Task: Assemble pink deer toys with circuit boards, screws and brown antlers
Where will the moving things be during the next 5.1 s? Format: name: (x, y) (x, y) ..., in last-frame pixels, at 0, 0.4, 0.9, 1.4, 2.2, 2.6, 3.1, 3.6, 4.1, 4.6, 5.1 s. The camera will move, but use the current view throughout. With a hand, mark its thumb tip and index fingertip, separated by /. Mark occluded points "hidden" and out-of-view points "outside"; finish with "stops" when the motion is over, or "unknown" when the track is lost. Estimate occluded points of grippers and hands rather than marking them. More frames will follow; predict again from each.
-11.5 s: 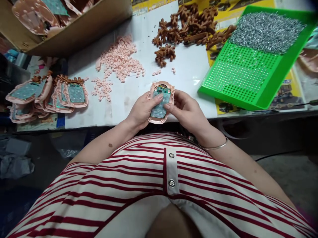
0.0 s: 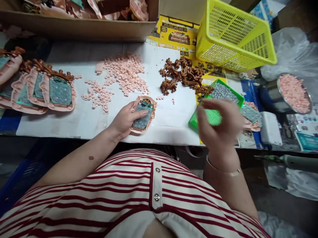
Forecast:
pink toy shell with fitted circuit board: (143, 114) (138, 115) (137, 113) (137, 116) (142, 120) (141, 122) (145, 127) (145, 127) (144, 124) (110, 115) outside
brown plastic antlers: hidden hidden (177, 93) (155, 109) (157, 100) (153, 104) (156, 110) (158, 110) (155, 109) (122, 91) outside
left hand: (152, 112)/(149, 105) (147, 112)/(148, 107) (144, 109)/(146, 105) (145, 113)/(147, 107) (152, 118)/(153, 111) (150, 121)/(153, 116) (154, 128)/(155, 124) (154, 130)/(154, 124) (152, 124)/(153, 119) (124, 108)/(122, 100) outside
right hand: (184, 102)/(184, 99) (173, 82)/(172, 80) (180, 91)/(179, 92) (154, 109)/(153, 105) (162, 107)/(162, 102) (159, 110)/(157, 107) (149, 111)/(154, 108) (149, 111)/(156, 109) (158, 112)/(159, 114) (164, 109)/(160, 109) (152, 118)/(153, 118)

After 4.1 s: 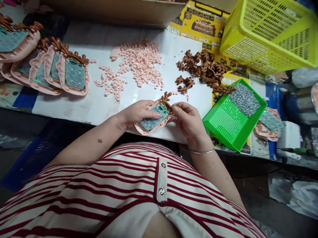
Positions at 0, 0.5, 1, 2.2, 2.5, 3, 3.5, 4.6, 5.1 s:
pink toy shell with fitted circuit board: (155, 117) (125, 102) outside outside stops
brown plastic antlers: (168, 102) (139, 79) outside outside stops
pink toy shell: hidden hidden hidden hidden hidden outside outside (148, 47) (139, 87)
teal and brown circuit board: hidden hidden hidden hidden hidden (156, 71) (170, 82) (148, 105) (137, 122)
small round black speaker: hidden hidden hidden hidden hidden (166, 83) (187, 89) (161, 111) (167, 114)
left hand: (164, 118)/(165, 113) (138, 97)/(135, 89) outside unknown
right hand: (172, 106)/(171, 109) (179, 103)/(173, 104) (163, 112)/(163, 113) (160, 110)/(156, 115) (160, 109)/(156, 113) (155, 98)/(158, 85) (169, 112)/(167, 94) (171, 99)/(151, 107) (167, 118)/(164, 114)

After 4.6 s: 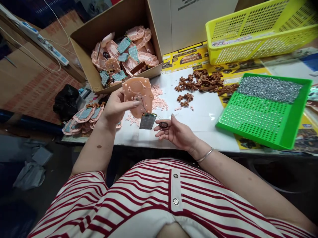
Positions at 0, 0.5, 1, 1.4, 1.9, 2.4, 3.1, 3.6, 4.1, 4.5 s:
pink toy shell: (138, 97) (142, 113) (157, 133) (160, 132) (168, 131) (153, 123) (161, 140) (163, 142) stops
teal and brown circuit board: (148, 121) (146, 133) (170, 140) (174, 141) (170, 138) (168, 136) (169, 120) (175, 115) (178, 120) (175, 120)
small round black speaker: (163, 124) (169, 125) (163, 123) (165, 120) (167, 121) (151, 112) (164, 129) (167, 132) (165, 131) (167, 132)
left hand: (141, 103)/(137, 93) (145, 115)/(145, 110) (158, 129)/(165, 123) (163, 127)/(168, 124) (168, 129)/(171, 123) (155, 111)/(155, 111) (162, 121)/(168, 128) (176, 136)/(173, 131) (171, 132)/(173, 133) (171, 136)/(174, 133)
right hand: (166, 114)/(156, 123) (169, 128)/(169, 126) (166, 130)/(158, 129) (167, 124)/(165, 120) (167, 124)/(167, 116) (168, 145)/(165, 122) (170, 122)/(168, 121) (172, 108)/(172, 102) (175, 125)/(181, 119) (173, 120)/(175, 119)

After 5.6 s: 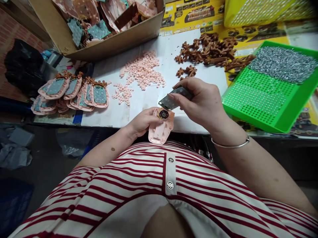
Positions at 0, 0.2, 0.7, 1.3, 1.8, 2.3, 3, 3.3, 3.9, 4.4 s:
pink toy shell: (160, 127) (161, 127) (162, 128) (161, 128) (162, 127) (162, 126) (161, 120) (162, 120) (159, 122) (157, 123)
teal and brown circuit board: (175, 99) (175, 98) (177, 98) (178, 100) (174, 99) (173, 102) (163, 120) (162, 120) (160, 122) (158, 123)
small round black speaker: (164, 114) (164, 114) (165, 115) (164, 115) (165, 114) (163, 113) (161, 107) (160, 107) (158, 109) (158, 110)
left hand: (166, 123)/(169, 117) (165, 124)/(168, 117) (170, 116)/(171, 118) (170, 118)/(170, 117) (169, 118)/(170, 116) (169, 117)/(167, 116) (164, 114)/(163, 114) (164, 113)/(166, 110) (159, 120)/(165, 109) (162, 118)/(166, 113)
right hand: (171, 95)/(171, 92) (171, 95)/(171, 91) (174, 95)/(173, 82) (172, 103)/(174, 88) (169, 97)/(176, 93) (176, 102)/(169, 102) (166, 126)/(159, 125) (165, 127)/(159, 125) (163, 131)/(158, 128) (155, 139)/(157, 127)

